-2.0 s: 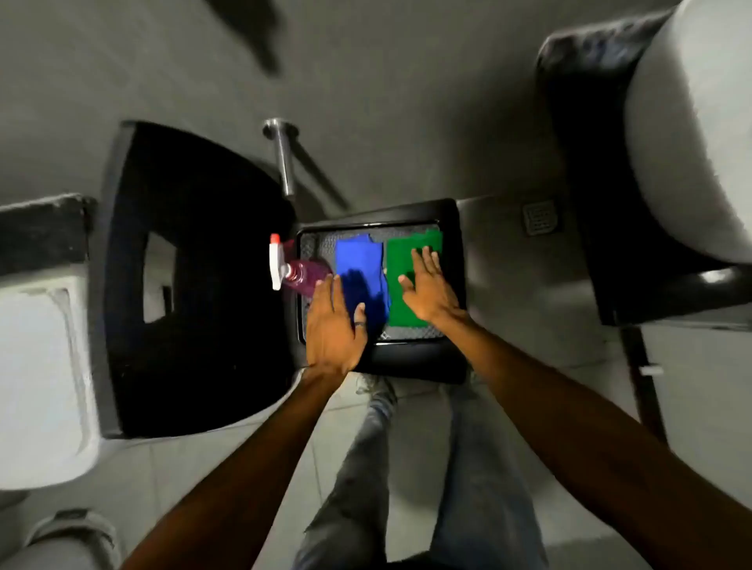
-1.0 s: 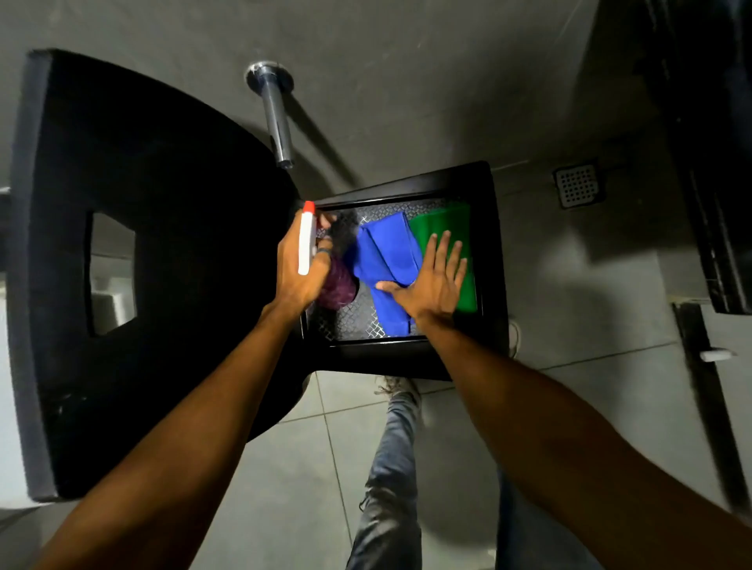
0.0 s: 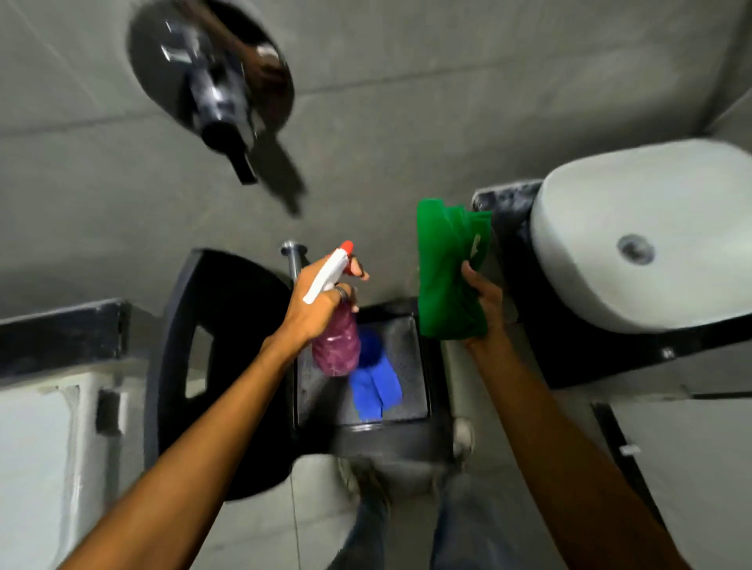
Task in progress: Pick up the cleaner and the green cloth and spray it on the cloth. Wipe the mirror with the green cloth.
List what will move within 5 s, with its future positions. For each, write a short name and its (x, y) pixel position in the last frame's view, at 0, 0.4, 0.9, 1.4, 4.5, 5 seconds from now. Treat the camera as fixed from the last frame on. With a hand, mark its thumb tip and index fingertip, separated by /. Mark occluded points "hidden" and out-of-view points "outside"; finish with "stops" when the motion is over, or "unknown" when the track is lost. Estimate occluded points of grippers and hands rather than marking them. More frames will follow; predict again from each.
pink spray bottle: (336, 329) (351, 179) (331, 246) (349, 191) hidden hidden
green cloth: (451, 270) (509, 48) outside outside outside hidden
left hand: (343, 294)/(358, 275) outside outside/(476, 21) outside unknown
right hand: (458, 265)/(436, 253) outside outside outside outside unknown

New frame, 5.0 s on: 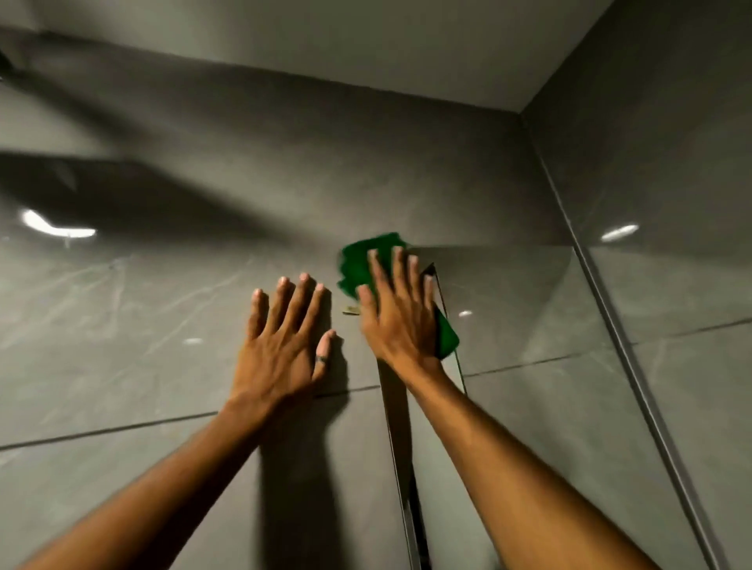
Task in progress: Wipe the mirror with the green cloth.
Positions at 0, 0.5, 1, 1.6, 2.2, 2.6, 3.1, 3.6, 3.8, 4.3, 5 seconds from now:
green cloth: (394, 291) (520, 277) (493, 284) (501, 386) (582, 458) (443, 493) (610, 543) outside outside outside hidden
left hand: (331, 335)/(315, 286) (336, 337)/(319, 287) (335, 337)/(319, 289) (359, 460)/(336, 396) (362, 458)/(340, 392) (363, 457)/(340, 392) (365, 467)/(346, 399) (359, 468)/(342, 400) (359, 466)/(341, 401) (333, 527)/(328, 467) unknown
right hand: (370, 282)/(381, 250) (511, 251)/(517, 232) (476, 258)/(484, 238) (480, 370)/(486, 339) (575, 434)/(587, 408) (407, 487)/(421, 437) (605, 520)/(608, 489) outside outside outside unknown

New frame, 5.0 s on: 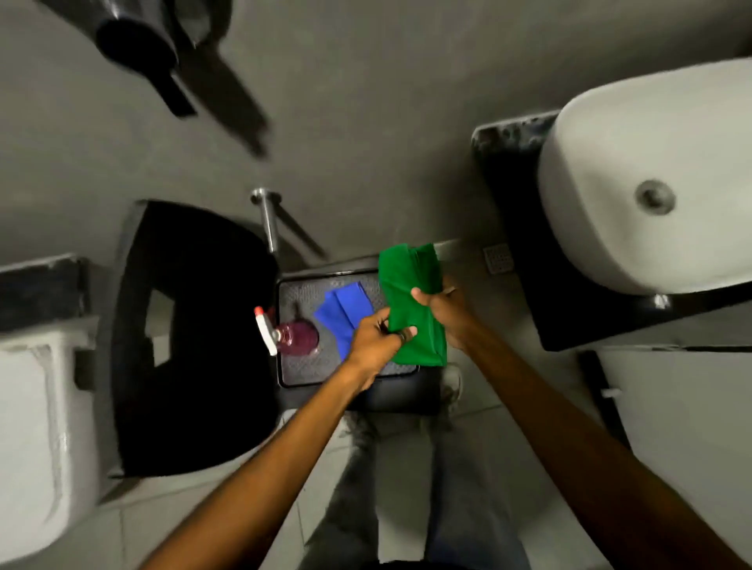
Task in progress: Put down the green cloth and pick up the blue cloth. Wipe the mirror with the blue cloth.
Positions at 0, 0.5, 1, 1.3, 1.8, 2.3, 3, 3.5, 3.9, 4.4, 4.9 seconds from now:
green cloth: (412, 303) (406, 311) (407, 318) (388, 316) (396, 346) stops
blue cloth: (345, 314) (354, 321) (358, 324) (343, 322) (379, 283) outside hidden hidden hidden hidden hidden
left hand: (409, 335)/(408, 320) (355, 327)/(336, 332) (359, 329)/(341, 332) (345, 325)/(336, 322) (372, 273)/(360, 253) unknown
right hand: (412, 299)/(412, 286) (407, 311)/(408, 295) (408, 317)/(410, 302) (392, 318)/(395, 304) (392, 305)/(384, 286) unknown

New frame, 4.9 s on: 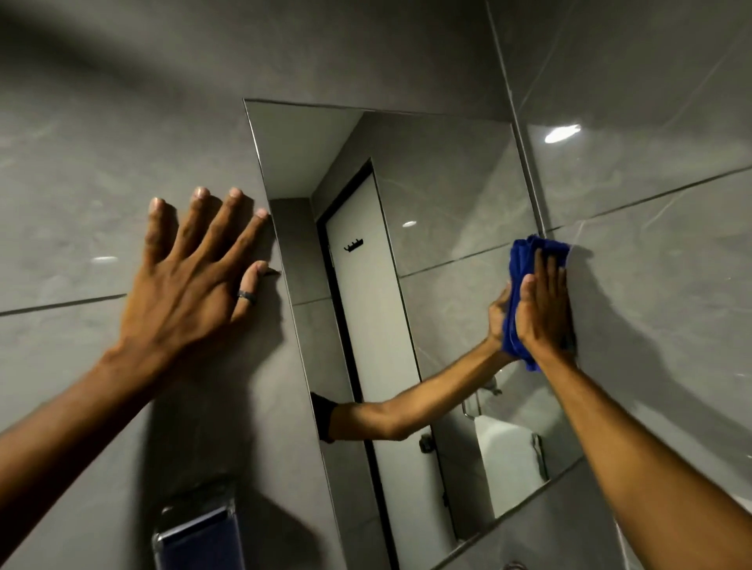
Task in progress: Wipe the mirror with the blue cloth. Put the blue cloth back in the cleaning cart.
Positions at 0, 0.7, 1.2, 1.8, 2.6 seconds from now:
blue cloth: (536, 300) (361, 159) (510, 240) (310, 382) hidden
left hand: (258, 270)/(254, 208) (254, 269)/(223, 207) (253, 268)/(223, 202) (206, 302)/(217, 256) unknown
right hand: (532, 278)/(543, 256) (334, 147)/(343, 111) (508, 217)/(518, 196) (328, 345)/(308, 334) unknown

